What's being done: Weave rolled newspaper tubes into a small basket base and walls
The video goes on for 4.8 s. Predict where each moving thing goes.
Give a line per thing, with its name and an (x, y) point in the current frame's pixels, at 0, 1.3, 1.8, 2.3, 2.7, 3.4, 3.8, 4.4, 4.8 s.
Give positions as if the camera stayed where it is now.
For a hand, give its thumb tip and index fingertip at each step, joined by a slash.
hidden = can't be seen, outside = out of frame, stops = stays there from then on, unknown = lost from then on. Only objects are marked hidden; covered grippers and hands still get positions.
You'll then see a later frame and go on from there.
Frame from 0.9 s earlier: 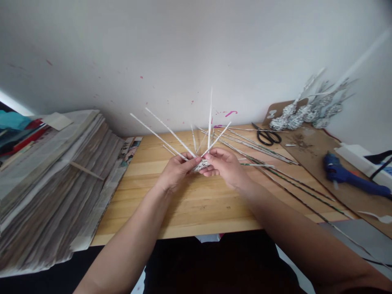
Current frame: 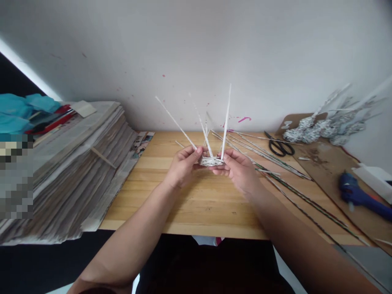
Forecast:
left hand: (204, 149)/(205, 151) (210, 154)/(203, 156) (208, 159)/(200, 157) (209, 160)/(201, 140) (212, 165)/(209, 152) (212, 159)/(209, 161) (186, 139)/(181, 141) (217, 163)/(212, 155) (216, 160)/(210, 161)
right hand: (221, 155)/(220, 156) (226, 152)/(228, 150) (222, 155)/(225, 152) (220, 156)/(221, 153) (220, 157)/(221, 155) (217, 159)/(220, 158) (217, 160)/(218, 159) (214, 164)/(214, 162) (215, 167)/(215, 156)

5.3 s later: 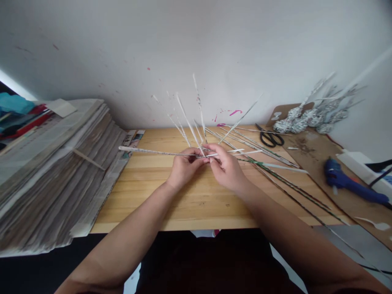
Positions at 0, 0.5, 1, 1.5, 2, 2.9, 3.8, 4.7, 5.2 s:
small woven newspaper basket with protruding tubes: (205, 155) (198, 147) (204, 156) (206, 157) (205, 156) (206, 156) (204, 157) (208, 154) (207, 154)
left hand: (209, 159)/(205, 157) (195, 146)/(191, 152) (201, 152)/(197, 156) (201, 152)/(198, 154) (201, 151)/(196, 152) (203, 152)/(201, 151) (201, 148)/(201, 155) (202, 153)/(199, 139) (207, 161)/(202, 153)
right hand: (210, 161)/(203, 145) (211, 154)/(210, 147) (210, 153)/(203, 152) (210, 150)/(209, 154) (210, 149)/(209, 154) (208, 150)/(212, 151) (210, 148)/(211, 152) (215, 145)/(217, 147) (216, 147)/(219, 150)

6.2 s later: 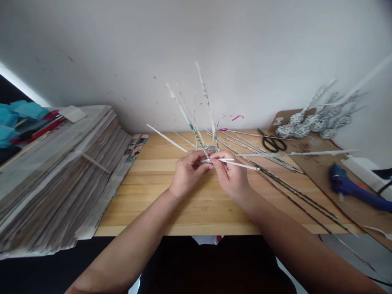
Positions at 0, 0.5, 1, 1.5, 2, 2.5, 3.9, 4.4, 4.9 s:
left hand: (213, 164)/(210, 155) (202, 152)/(198, 156) (206, 158)/(202, 161) (206, 157)/(204, 161) (206, 156)/(204, 161) (208, 155)/(199, 163) (212, 159)/(204, 163) (206, 154)/(201, 159) (206, 155)/(202, 160)
right hand: (213, 160)/(211, 158) (218, 158)/(217, 154) (211, 159)/(209, 157) (211, 159)/(214, 163) (210, 158)/(211, 155) (211, 157)/(224, 133) (216, 151)/(223, 144) (207, 162)/(212, 154) (207, 163)/(209, 156)

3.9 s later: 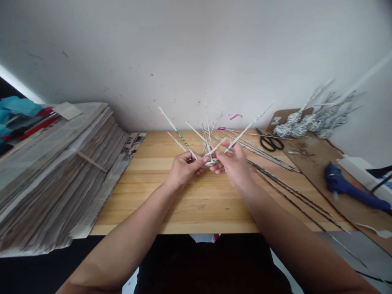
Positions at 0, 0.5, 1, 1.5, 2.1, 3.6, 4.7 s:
small woven newspaper basket with protruding tubes: (209, 160) (206, 157) (207, 157) (205, 159) (207, 160) (203, 160) (201, 159)
left hand: (210, 158)/(202, 162) (204, 153)/(199, 157) (204, 154)/(200, 159) (203, 156)/(201, 160) (203, 155)/(200, 158) (203, 156)/(197, 157) (196, 147)/(191, 153)
right hand: (214, 149)/(221, 143) (204, 161)/(210, 153) (204, 161)/(207, 155) (207, 158)/(206, 162) (212, 158)/(213, 158) (206, 158)/(207, 155) (207, 156)/(210, 158)

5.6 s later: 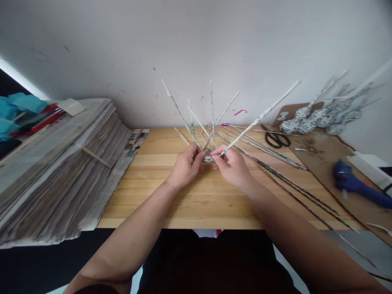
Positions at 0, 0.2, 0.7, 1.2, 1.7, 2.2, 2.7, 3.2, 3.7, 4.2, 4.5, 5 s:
small woven newspaper basket with protruding tubes: (208, 157) (208, 157) (208, 157) (209, 157) (208, 154) (209, 157) (208, 156) (207, 152) (208, 154) (208, 149) stops
left hand: (208, 154)/(202, 157) (210, 155)/(204, 154) (215, 161)/(207, 157) (213, 156)/(206, 157) (210, 153)/(204, 153) (212, 154)/(207, 156) (214, 157)/(210, 158) (207, 152)/(203, 155) (208, 153)/(203, 157) stops
right hand: (212, 156)/(212, 157) (212, 155)/(213, 157) (210, 157)/(211, 156) (212, 160)/(209, 151) (214, 153)/(214, 151) (213, 155)/(213, 155) (212, 158)/(212, 159) (224, 141)/(219, 147) (215, 157)/(212, 156) (211, 157)/(212, 160) (220, 147)/(218, 145) (218, 147)/(220, 146)

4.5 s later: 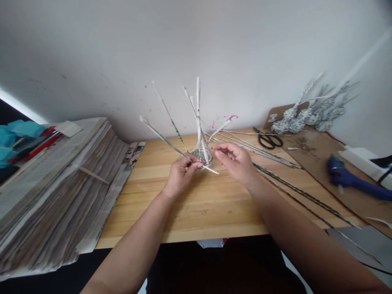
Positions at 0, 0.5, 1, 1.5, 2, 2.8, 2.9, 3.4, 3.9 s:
small woven newspaper basket with protruding tubes: (202, 157) (202, 158) (210, 165) (214, 169) (214, 170) (203, 161) (203, 160) (199, 161) (198, 162)
left hand: (202, 163)/(200, 166) (203, 164)/(201, 166) (211, 175)/(208, 177) (216, 180)/(214, 180) (216, 180)/(214, 180) (196, 158)/(196, 165) (194, 157)/(195, 165) (192, 153)/(193, 160) (191, 155)/(191, 161)
right hand: (213, 155)/(211, 152) (211, 155)/(213, 153) (212, 163)/(210, 154) (211, 157)/(211, 153) (210, 160)/(213, 167) (214, 152)/(209, 152) (215, 152)/(211, 151) (208, 160)/(210, 157) (205, 166)/(208, 157)

